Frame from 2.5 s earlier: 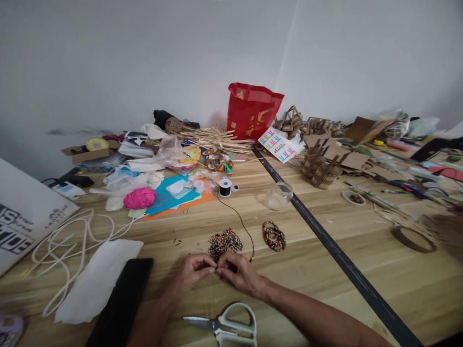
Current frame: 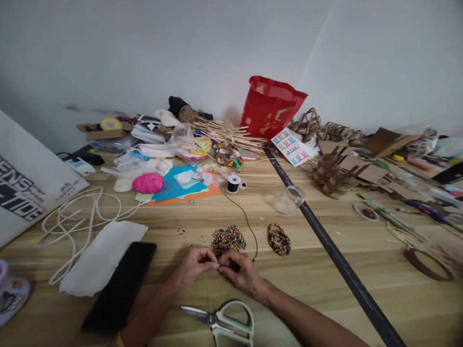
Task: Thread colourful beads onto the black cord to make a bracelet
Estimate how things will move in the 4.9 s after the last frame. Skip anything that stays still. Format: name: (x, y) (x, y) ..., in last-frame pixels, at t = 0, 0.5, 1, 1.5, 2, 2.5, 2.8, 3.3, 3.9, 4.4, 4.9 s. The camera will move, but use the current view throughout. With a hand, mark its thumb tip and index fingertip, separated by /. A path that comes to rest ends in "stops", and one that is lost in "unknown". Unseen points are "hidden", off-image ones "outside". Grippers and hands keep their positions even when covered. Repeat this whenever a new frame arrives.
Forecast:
left hand: (218, 266)/(216, 267) (219, 267)/(214, 267) (219, 267)/(214, 263) (216, 256)/(211, 254) (210, 254)/(214, 256) (212, 257)/(219, 258) (214, 257)/(219, 257) (213, 257)/(218, 257) (212, 256)/(217, 258) (212, 256)/(216, 258) (208, 256)/(213, 257)
right hand: (219, 268)/(220, 269) (220, 277)/(227, 275) (219, 269)/(220, 270) (223, 262)/(223, 268) (224, 256)/(226, 261) (226, 253)/(227, 258) (226, 251)/(228, 256) (226, 254)/(227, 259) (222, 269)/(222, 273) (232, 264)/(236, 264) (222, 272)/(221, 276)

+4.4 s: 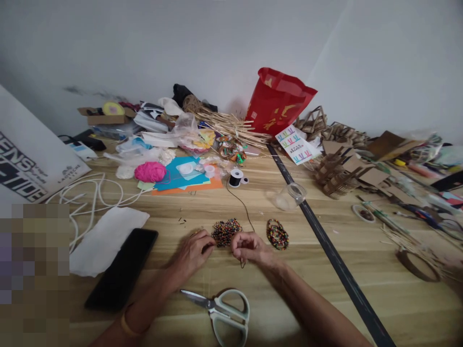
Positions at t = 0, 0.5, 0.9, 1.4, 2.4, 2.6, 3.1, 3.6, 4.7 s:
right hand: (233, 254)/(236, 254) (221, 261)/(220, 265) (223, 258)/(221, 262) (224, 255)/(222, 258) stops

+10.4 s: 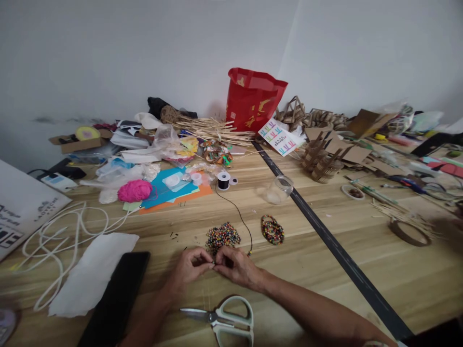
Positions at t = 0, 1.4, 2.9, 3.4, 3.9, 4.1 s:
black cord: (250, 235) (252, 234) (249, 233) (241, 229) stops
left hand: (212, 265)/(210, 266) (214, 261)/(210, 264) (213, 258)/(213, 263) (204, 247)/(204, 252) (203, 244)/(203, 248) (214, 253)/(214, 259)
right hand: (216, 269)/(218, 268) (217, 268)/(215, 267) (219, 264)/(222, 264) (247, 248)/(246, 247) (218, 264)/(217, 267) (220, 262)/(220, 265)

